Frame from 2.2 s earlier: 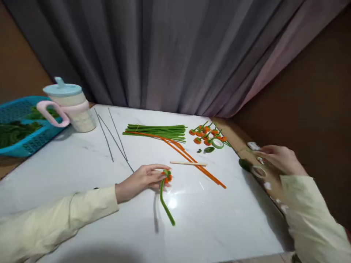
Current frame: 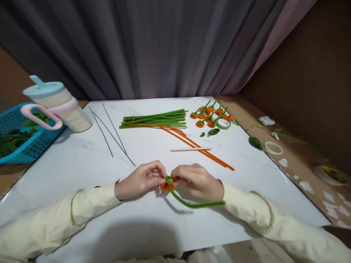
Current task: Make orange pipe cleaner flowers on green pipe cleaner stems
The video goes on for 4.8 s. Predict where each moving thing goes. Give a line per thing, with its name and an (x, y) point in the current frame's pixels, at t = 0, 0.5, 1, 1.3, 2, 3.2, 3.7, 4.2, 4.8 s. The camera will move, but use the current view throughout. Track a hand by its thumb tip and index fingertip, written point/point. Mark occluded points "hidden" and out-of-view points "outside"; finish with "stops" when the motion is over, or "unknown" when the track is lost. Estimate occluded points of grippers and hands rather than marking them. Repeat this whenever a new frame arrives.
orange pipe cleaner flower with green stem: (168, 184) (168, 180) (170, 179) (169, 178) (169, 178) (169, 175) (169, 175) (169, 176) (167, 169)
left hand: (168, 179)/(163, 178) (161, 177)/(163, 180) (166, 182)/(168, 176) (169, 178)/(171, 172) (167, 176)/(166, 178) (167, 171)/(170, 168) (168, 173)/(171, 171) (167, 174)/(171, 174) (167, 165)/(169, 164)
right hand: (175, 180)/(172, 182) (175, 178)/(171, 181) (170, 180)/(172, 182) (170, 176)/(172, 179) (171, 177)/(172, 180) (171, 171)/(171, 175) (171, 172)/(171, 176) (169, 172)/(171, 177) (180, 174)/(180, 174)

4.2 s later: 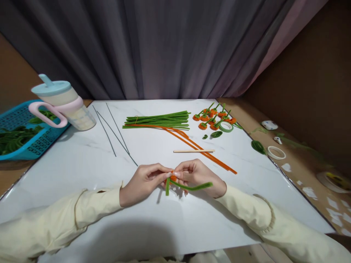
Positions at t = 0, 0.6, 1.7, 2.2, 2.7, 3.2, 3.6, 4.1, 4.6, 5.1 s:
orange pipe cleaner flower with green stem: (172, 178) (169, 170) (168, 169) (169, 173) (169, 166) (169, 164) (164, 159) (158, 152) (158, 154) (159, 156)
wooden stick: (194, 151) (194, 151) (194, 151) (194, 151) (194, 151) (192, 150) (215, 165) (190, 180) (191, 185) (187, 185)
left hand: (170, 175)/(173, 175) (170, 166)/(171, 165) (170, 166)/(174, 164) (171, 171)/(173, 170) (167, 165)/(170, 162) (167, 163)/(172, 159) (163, 160)/(169, 156) (159, 154)/(158, 149) (160, 157)/(159, 151) (161, 156)/(161, 152)
right hand: (173, 173)/(174, 179) (183, 175)/(183, 176) (179, 170)/(185, 167) (167, 161)/(172, 166) (217, 139)/(219, 142) (190, 149)/(179, 143) (206, 156)/(195, 145) (170, 160)/(168, 150) (165, 159)/(161, 151) (165, 162)/(167, 175)

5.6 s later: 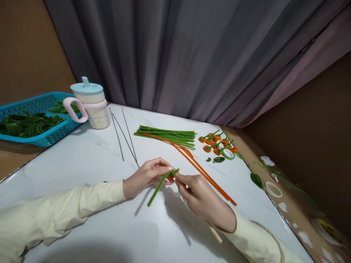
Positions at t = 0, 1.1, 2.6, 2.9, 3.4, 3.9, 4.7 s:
orange pipe cleaner flower with green stem: (171, 176) (170, 169) (169, 174) (170, 183) (172, 192) (172, 188) (175, 182)
wooden stick: (197, 207) (194, 201) (197, 179) stops
left hand: (172, 168)/(172, 170) (172, 166)/(175, 165) (169, 169)/(176, 169) (171, 176)/(177, 181) (172, 187)/(176, 193) (173, 184)/(178, 189) (177, 181)/(181, 178)
right hand: (179, 184)/(181, 195) (178, 177)/(173, 183) (190, 176)/(186, 175) (185, 182)/(173, 186) (180, 188)/(178, 195) (185, 187)/(177, 190) (185, 190)/(178, 190)

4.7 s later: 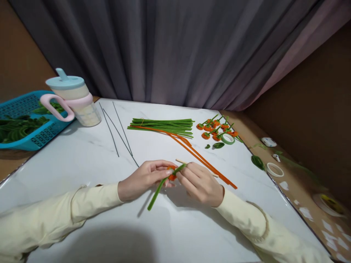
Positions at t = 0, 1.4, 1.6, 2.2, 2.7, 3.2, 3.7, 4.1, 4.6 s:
orange pipe cleaner flower with green stem: (172, 173) (173, 169) (173, 170) (174, 176) (175, 175) (174, 171) (176, 170) (176, 169) (177, 166)
left hand: (173, 172)/(178, 168) (171, 166)/(171, 161) (172, 166)/(167, 164) (175, 168)/(170, 173) (174, 169)/(170, 171) (172, 169)/(169, 171) (172, 172)/(169, 180) (172, 168)/(172, 171) (173, 171)/(170, 178)
right hand: (182, 179)/(175, 180) (190, 172)/(177, 171) (189, 170)/(177, 171) (187, 180)/(177, 180) (184, 174)/(179, 177) (182, 172)/(181, 179) (187, 178)/(179, 181) stops

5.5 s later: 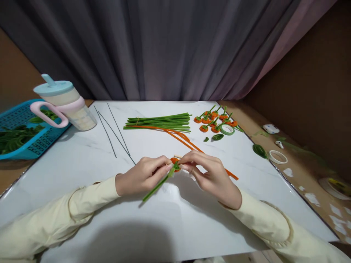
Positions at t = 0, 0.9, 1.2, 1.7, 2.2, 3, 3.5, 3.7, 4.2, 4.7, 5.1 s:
orange pipe cleaner flower with green stem: (175, 165) (176, 172) (175, 164) (174, 168) (172, 170) (172, 177) (171, 171) (170, 171) (171, 171) (171, 170) (170, 168)
left hand: (170, 167)/(171, 173) (173, 171)/(175, 179) (173, 165)/(172, 171) (171, 162)/(171, 162) (169, 168)/(176, 161) (172, 172)/(175, 172) (171, 167)/(172, 168) (171, 166)/(170, 166) (172, 166)/(171, 167) (173, 167)/(172, 166) (172, 164)/(171, 163)
right hand: (183, 164)/(179, 169) (182, 171)/(180, 174) (181, 158)/(180, 158) (177, 164)/(176, 161) (178, 164)/(175, 168) (175, 171)/(177, 161) (175, 169)/(179, 165) (172, 173)/(177, 168) (169, 174)/(176, 167) (169, 174)/(177, 166) (173, 167)/(179, 171)

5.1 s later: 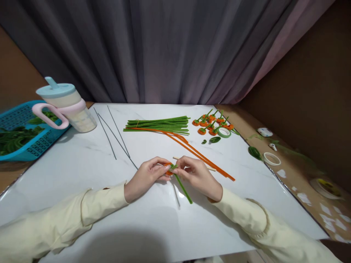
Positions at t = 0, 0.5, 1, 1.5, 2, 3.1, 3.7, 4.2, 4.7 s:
orange pipe cleaner flower with green stem: (170, 169) (170, 167) (170, 169) (169, 168) (147, 133) (141, 133) (144, 134) (147, 136) (153, 142)
wooden stick: (194, 164) (194, 164) (194, 164) (194, 164) (187, 161) (185, 198) (184, 188) (185, 177) (187, 170)
left hand: (172, 165)/(171, 164) (173, 169)/(171, 165) (173, 170)/(172, 166) (170, 167)/(171, 163) (146, 140)/(147, 130) (137, 143)/(144, 137) (144, 142)/(142, 138) (149, 138)/(142, 139) (157, 141)/(157, 137)
right hand: (173, 169)/(178, 172) (175, 169)/(179, 177) (173, 171)/(178, 178) (182, 175)/(179, 177) (182, 159)/(179, 162) (154, 147)/(142, 138) (154, 142)/(145, 153) (161, 147)/(151, 156) (168, 150)/(149, 144)

